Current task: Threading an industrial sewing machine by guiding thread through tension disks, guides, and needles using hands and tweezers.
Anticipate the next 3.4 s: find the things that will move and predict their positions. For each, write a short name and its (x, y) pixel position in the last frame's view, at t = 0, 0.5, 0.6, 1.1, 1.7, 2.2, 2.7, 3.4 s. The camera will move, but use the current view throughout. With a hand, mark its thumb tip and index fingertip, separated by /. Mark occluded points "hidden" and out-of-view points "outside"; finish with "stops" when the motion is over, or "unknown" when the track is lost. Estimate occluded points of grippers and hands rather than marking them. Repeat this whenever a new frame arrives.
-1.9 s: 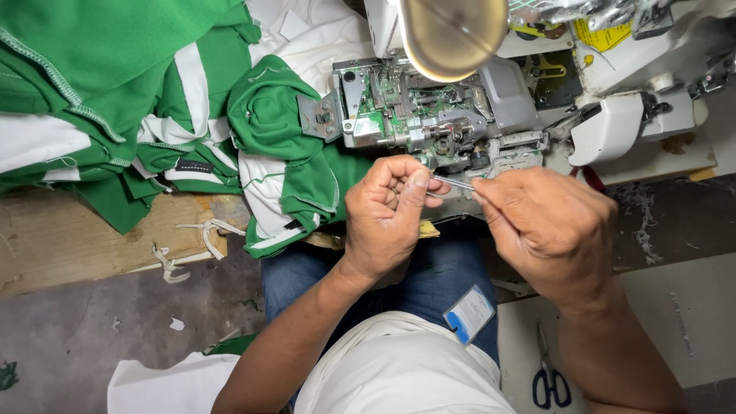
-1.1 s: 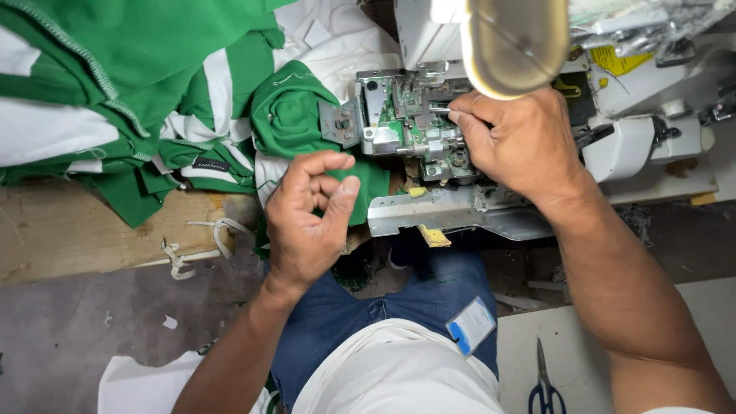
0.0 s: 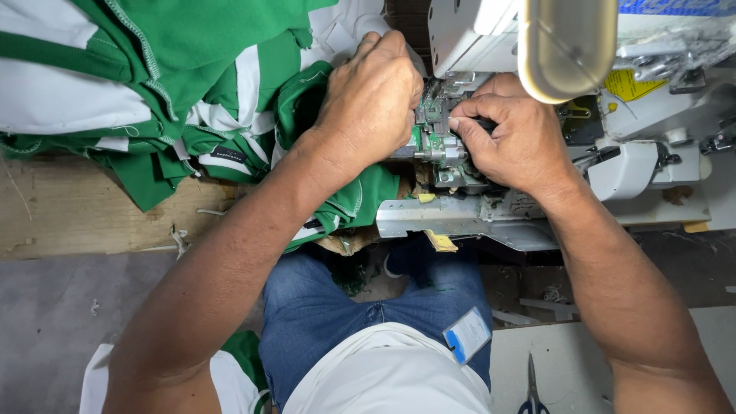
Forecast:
metal tweezers: hidden (455, 118) (469, 114) (530, 158) (490, 142) (493, 139) (481, 132) hidden
left hand: (398, 109)/(405, 108) (404, 107)/(398, 109) (398, 110)/(401, 104) (272, 98)/(289, 105) (282, 120)/(280, 126) (279, 119)/(280, 127) (279, 121)/(281, 129) (387, 117)/(383, 107)
right hand: (453, 121)/(454, 113) (461, 117)/(462, 115) (485, 112)/(489, 110) (550, 155)/(550, 153) (502, 144)/(510, 142) (513, 136)/(514, 141) (494, 130)/(498, 129) (453, 119)/(454, 115)

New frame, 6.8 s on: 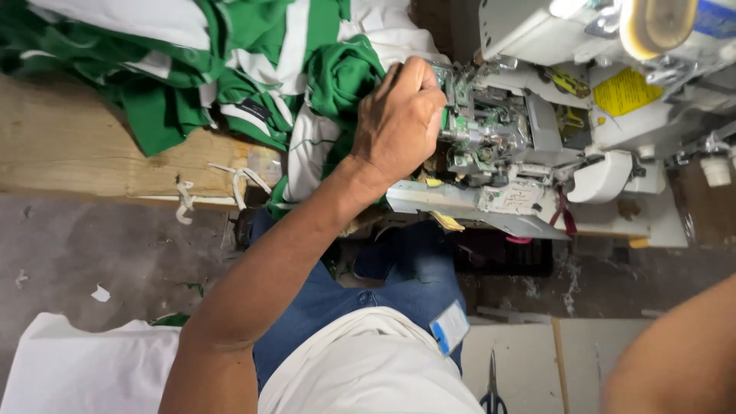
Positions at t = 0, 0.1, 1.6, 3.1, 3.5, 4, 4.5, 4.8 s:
metal tweezers: hidden hidden (439, 256) (483, 202) (462, 187) (465, 219) (493, 216) (467, 180)
green thread: hidden hidden hidden hidden (435, 154) (436, 162) (422, 159) (418, 154)
left hand: (428, 96)/(420, 116) (423, 106)/(424, 124) (443, 93)/(448, 63) (420, 276)/(439, 270) (401, 210)/(392, 226) (331, 231)/(323, 221) (421, 200)/(423, 197) (400, 189)/(398, 179)

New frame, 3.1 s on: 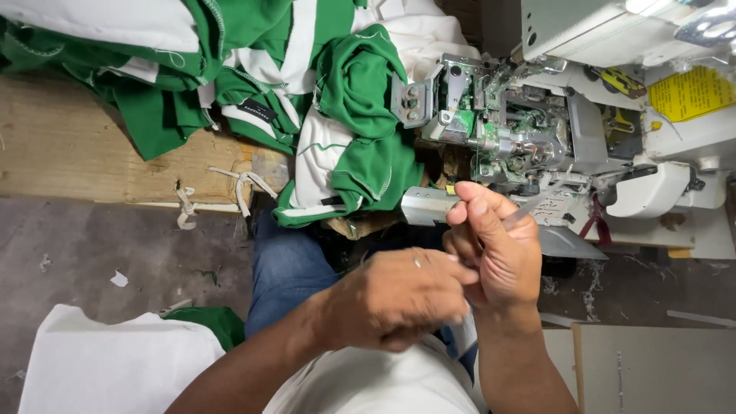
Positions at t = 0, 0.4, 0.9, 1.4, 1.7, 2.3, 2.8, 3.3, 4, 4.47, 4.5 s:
metal tweezers: (514, 216) (490, 197) (493, 235) (527, 236) (497, 193) (530, 200) (496, 212) (461, 224) (527, 264) (527, 261) (536, 266)
green thread: hidden (460, 160) (462, 169) (446, 169) (442, 162) (474, 166) (474, 167) (479, 162) (469, 158) stops
left hand: (441, 312)/(463, 303) (420, 223)/(409, 240) (341, 243)/(333, 233) (444, 219)/(447, 215) (420, 204)/(418, 193) (444, 160)/(443, 178) (461, 153)/(449, 179) (473, 192)/(460, 200) (452, 166)/(443, 190) stops
right hand: (478, 200)/(460, 189) (447, 192)/(436, 182) (452, 214)/(442, 201) (469, 212)/(460, 214) (454, 170)/(441, 179) (463, 179)/(477, 175) (464, 222)/(472, 193) (459, 239)/(459, 213) (488, 238)/(489, 227) (493, 232)/(502, 225) (505, 240)/(511, 232)

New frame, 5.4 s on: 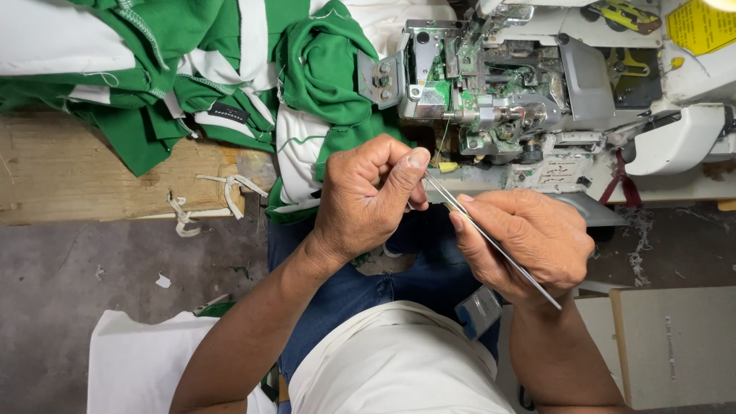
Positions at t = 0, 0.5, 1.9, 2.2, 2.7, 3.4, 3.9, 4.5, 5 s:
metal tweezers: (495, 243) (474, 186) (462, 152) (460, 149) (465, 141) (502, 125) (526, 112) (667, 225) (570, 182)
green thread: (443, 144) (435, 127) hidden hidden hidden hidden hidden hidden hidden
small grey sliding cover plate: (587, 84) (587, 84) (587, 84) (587, 84) (587, 84) (587, 84) (587, 84) (587, 84) (556, 87)
left hand: (423, 155)/(417, 183) (340, 71)/(332, 89) (318, 109)/(314, 111) (318, 110)/(314, 110) (317, 110)/(313, 110) (382, 87)/(372, 75) outside/(411, 21) (383, 29)/(376, 21) (352, 83)/(359, 63)
right hand: (457, 210)/(460, 203) (457, 141)/(455, 152) (449, 104)/(453, 116) (447, 101)/(450, 111) (456, 93)/(450, 109) (462, 79)/(467, 95) (484, 73)/(486, 89) (656, 176)/(642, 139) (565, 160)/(553, 133)

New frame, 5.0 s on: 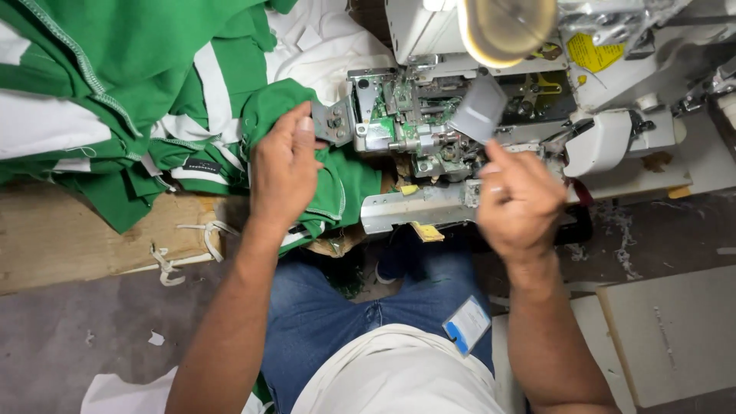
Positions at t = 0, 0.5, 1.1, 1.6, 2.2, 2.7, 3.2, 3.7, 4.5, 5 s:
metal tweezers: (502, 187) (427, 164) (487, 243) (499, 175) (516, 78) (567, 254) (520, 359) hidden hidden hidden
long metal machine cover with yellow tape: (458, 207) (458, 207) (468, 215) (475, 163) (471, 134) (477, 144) stops
small grey sliding cover plate: (480, 109) (446, 92) (465, 95) stops
small hinged metal plate: (331, 121) (338, 112) (368, 92) (376, 101) (376, 101) (376, 101) (376, 101) (376, 101) hidden hidden
green and white shirt: (328, 173) (328, 173) (328, 173) (328, 173) (328, 173) (319, 179) (311, 185) (297, 166) (319, 192) (327, 195)
left hand: (305, 127)/(312, 110) (330, 103)/(339, 104) (377, 101)/(354, 103) (389, 208)/(348, 151) (379, 120)/(376, 76) unknown
right hand: (500, 170)/(485, 148) (428, 152)/(420, 121) (466, 231)/(473, 227) (489, 114)/(508, 163) (517, 65)/(513, 100) (545, 243)/(547, 247) (526, 367)/(524, 364) (518, 336)/(526, 338) (376, 246)/(388, 218) (386, 241)/(390, 221)

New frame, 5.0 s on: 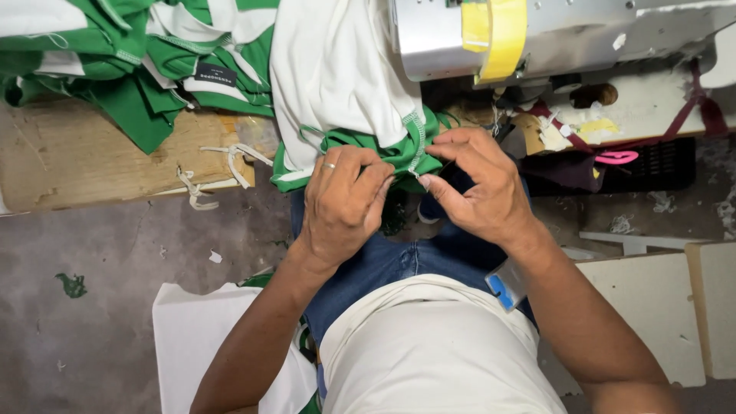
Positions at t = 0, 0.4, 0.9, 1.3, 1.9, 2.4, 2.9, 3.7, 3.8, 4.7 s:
green and white shirt: (351, 109) (373, 117) (369, 121) (369, 127) (360, 129) (356, 125) (421, 69) (404, 43) (406, 36) (381, 23)
left hand: (391, 168)/(388, 170) (378, 167)/(389, 164) (395, 178)/(399, 162) (375, 187)/(400, 176) (383, 177)/(393, 173) (369, 180)/(375, 175) outside outside outside (302, 86)/outside
right hand: (422, 172)/(429, 146) (449, 190)/(464, 188) (459, 172)/(469, 163) (465, 180)/(468, 181) (431, 190)/(458, 158) (431, 176)/(429, 173) (489, 62)/(483, 66) (486, 15)/(494, 66) (486, 16)/(496, 62) (454, 146)/(480, 150)

